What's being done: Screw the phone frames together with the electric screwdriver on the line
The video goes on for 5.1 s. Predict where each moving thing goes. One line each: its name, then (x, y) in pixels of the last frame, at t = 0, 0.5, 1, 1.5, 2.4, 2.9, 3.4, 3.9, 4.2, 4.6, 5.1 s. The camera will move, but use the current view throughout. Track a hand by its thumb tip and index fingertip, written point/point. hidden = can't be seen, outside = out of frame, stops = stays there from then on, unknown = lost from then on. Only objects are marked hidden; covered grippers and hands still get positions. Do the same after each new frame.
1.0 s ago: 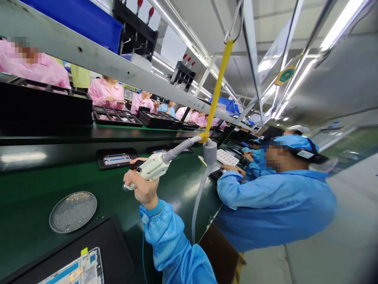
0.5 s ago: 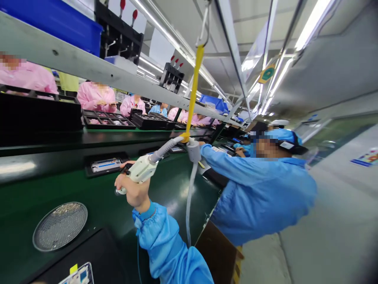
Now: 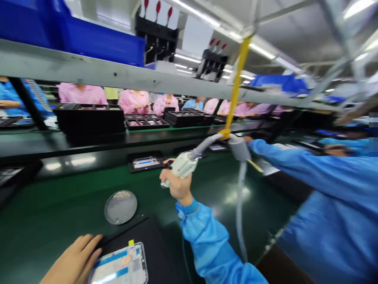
white electric screwdriver: (181, 167) (179, 168) (186, 165) (183, 164) (181, 163) (191, 159) (176, 167) (121, 182) (119, 184) (119, 184) (109, 214)
black tray: (133, 259) (130, 265) (99, 271) (80, 176) (81, 173) stops
phone frame with blue strips: (124, 272) (119, 280) outside (81, 178) (85, 173) stops
black tray: (146, 162) (146, 162) (146, 162) (146, 162) (136, 164) (131, 176) outside stops
phone frame with blue strips: (146, 163) (146, 163) (146, 163) (146, 163) (134, 162) (129, 173) outside outside (130, 283) (130, 280) (130, 279)
right hand: (162, 170)/(165, 163) (161, 169)/(165, 163) (166, 166)/(172, 161) (165, 164)/(170, 159) (166, 163)/(170, 159) (174, 160)/(178, 159) (159, 170)/(165, 167) (107, 191)/(110, 185) (108, 193)/(110, 187) (107, 193)/(110, 187) (105, 228)/(102, 216)

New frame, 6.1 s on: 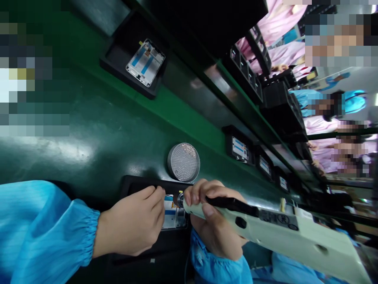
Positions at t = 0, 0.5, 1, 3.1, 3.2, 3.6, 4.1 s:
white electric screwdriver: (275, 229) (269, 226) outside outside outside outside outside
black tray: (155, 219) (155, 219) (155, 219) (155, 219) (155, 219) (157, 195) (146, 143)
phone frame with blue strips: (162, 211) (162, 212) (172, 237) hidden hidden (144, 196) (142, 132)
left hand: (161, 232)/(165, 204) (164, 231)/(164, 204) (176, 277)/(185, 255) unknown
right hand: (204, 203)/(212, 196) (201, 202)/(208, 195) (338, 218)/(369, 213) (333, 208)/(347, 200) (338, 208)/(346, 199) (351, 206)/(359, 199) outside

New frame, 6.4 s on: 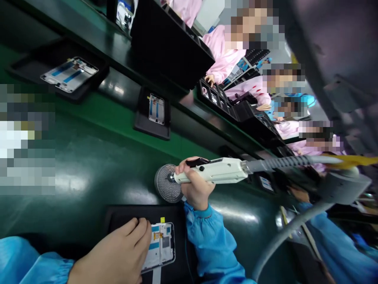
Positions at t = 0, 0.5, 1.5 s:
white electric screwdriver: (213, 171) (211, 171) (227, 249)
right hand: (185, 167)/(189, 161) (184, 165)/(189, 162) (181, 235)/(184, 219)

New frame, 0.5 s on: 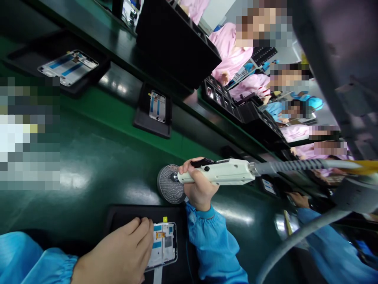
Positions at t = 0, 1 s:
white electric screwdriver: (217, 173) (237, 257)
right hand: (189, 166)/(194, 162) (186, 238)/(190, 223)

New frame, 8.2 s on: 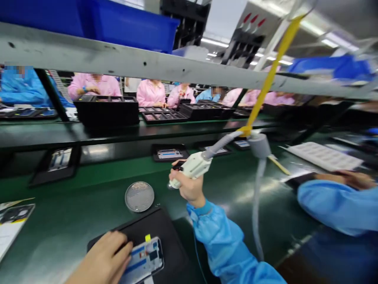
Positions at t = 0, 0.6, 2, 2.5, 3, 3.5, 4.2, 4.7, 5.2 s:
white electric screwdriver: (191, 169) (212, 162) (208, 156) (198, 150) (187, 160) (146, 173) (146, 173) (145, 174) (151, 193)
black tray: (142, 248) (136, 253) (108, 157) stops
phone frame with blue strips: hidden (123, 272) (105, 159) stops
black tray: (169, 152) (169, 152) hidden hidden (133, 268) stops
phone frame with blue strips: (169, 154) (169, 154) hidden hidden hidden (144, 275) (149, 272) (150, 267) (151, 262)
right hand: (171, 171)/(175, 164) (188, 161)/(194, 156) (195, 153)/(198, 153) (190, 147)/(193, 151) (172, 163)/(175, 159) (133, 180)/(135, 175) (134, 179)/(136, 175) (135, 179)/(136, 173) (146, 195)/(144, 184)

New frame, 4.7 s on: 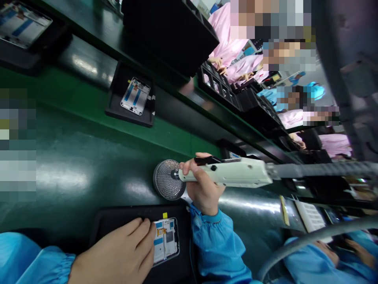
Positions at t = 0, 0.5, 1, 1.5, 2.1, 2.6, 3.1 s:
white electric screwdriver: (227, 172) (326, 280) (237, 256) (231, 260) (228, 240) outside outside
phone frame with blue strips: (152, 242) (152, 240) (150, 241) (149, 242) (151, 242) outside outside
left hand: (149, 263)/(154, 241) (146, 269)/(149, 244) (149, 266)/(150, 240) (149, 267)/(149, 244) (144, 260)/(147, 241) outside/(169, 283) outside
right hand: (197, 165)/(202, 157) (264, 240)/(275, 223) (181, 230)/(188, 221) (174, 232)/(181, 228) (185, 225)/(192, 214) (341, 225)/(363, 226) (377, 237)/outside

